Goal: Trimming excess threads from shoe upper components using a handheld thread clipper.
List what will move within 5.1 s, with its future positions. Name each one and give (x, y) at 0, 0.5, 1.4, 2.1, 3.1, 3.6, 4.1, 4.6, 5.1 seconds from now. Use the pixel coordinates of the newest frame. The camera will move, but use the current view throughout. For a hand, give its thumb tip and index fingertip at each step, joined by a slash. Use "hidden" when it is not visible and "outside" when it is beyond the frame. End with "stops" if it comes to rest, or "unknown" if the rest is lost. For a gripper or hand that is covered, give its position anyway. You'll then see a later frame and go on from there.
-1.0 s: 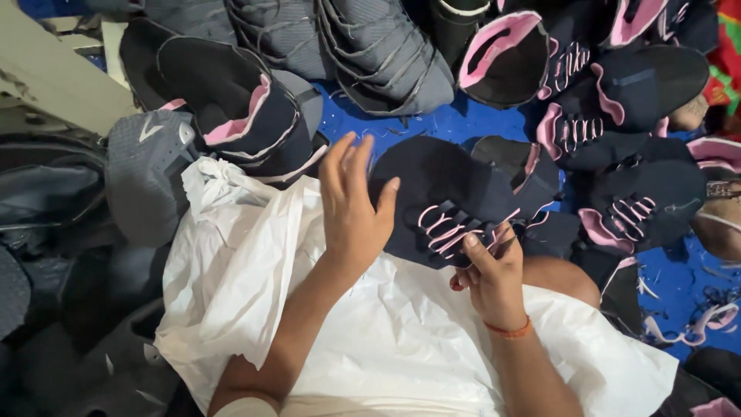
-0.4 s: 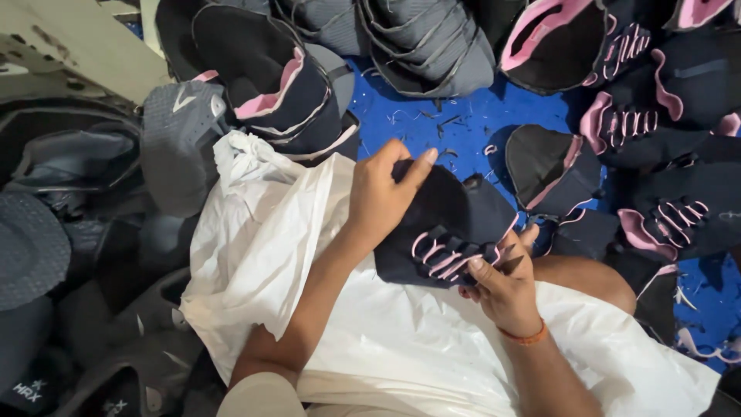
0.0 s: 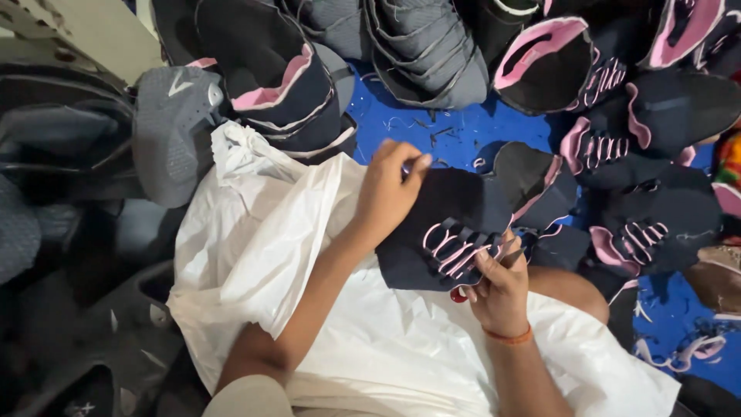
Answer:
navy shoe upper with pink laces: (442, 229) (467, 221) (479, 204) (481, 201) (475, 212) (476, 211) (482, 207) (477, 203) (468, 223)
red-handled thread clipper: (482, 278) (499, 274) (499, 267) (499, 265) (504, 267) (507, 266) (507, 266) (497, 271) (508, 269)
left hand: (432, 159)/(419, 162) (453, 198)/(447, 200) (478, 221)/(472, 214) (477, 217)/(472, 211) (466, 247)/(466, 239) (470, 238)/(465, 236) (482, 236)/(481, 226) (501, 234)/(497, 215) (476, 215)/(466, 197)
right hand: (482, 250)/(485, 234) (503, 247)/(504, 219) (503, 235)/(505, 233) (504, 235)/(503, 228) (490, 237)/(501, 229) (494, 238)/(504, 230) (499, 238)/(508, 229) (500, 239)/(492, 243) (501, 244)/(490, 242)

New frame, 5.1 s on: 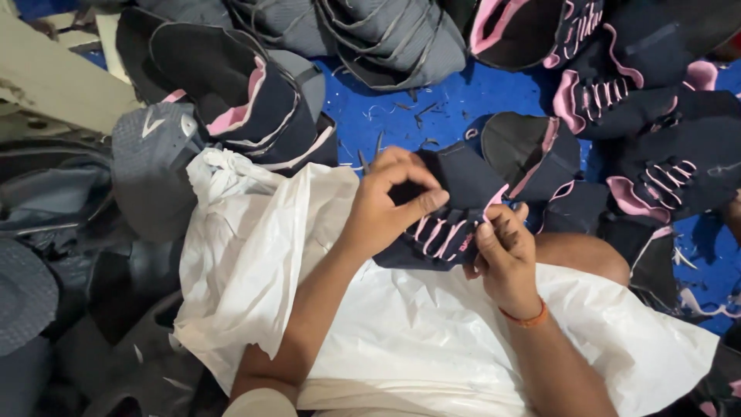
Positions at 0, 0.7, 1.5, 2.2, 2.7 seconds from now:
navy shoe upper with pink laces: (442, 208) (417, 217) (468, 169) stops
red-handled thread clipper: (496, 248) (482, 252) (515, 241) (510, 254) (511, 256)
left hand: (444, 202)/(432, 184) (418, 172)/(386, 178) (467, 237)/(465, 190) (446, 220)/(446, 202) (442, 225)/(450, 211)
right hand: (484, 223)/(473, 222) (455, 249)/(450, 224) (522, 207)/(513, 200) (505, 228)/(499, 213) (510, 231)/(500, 225)

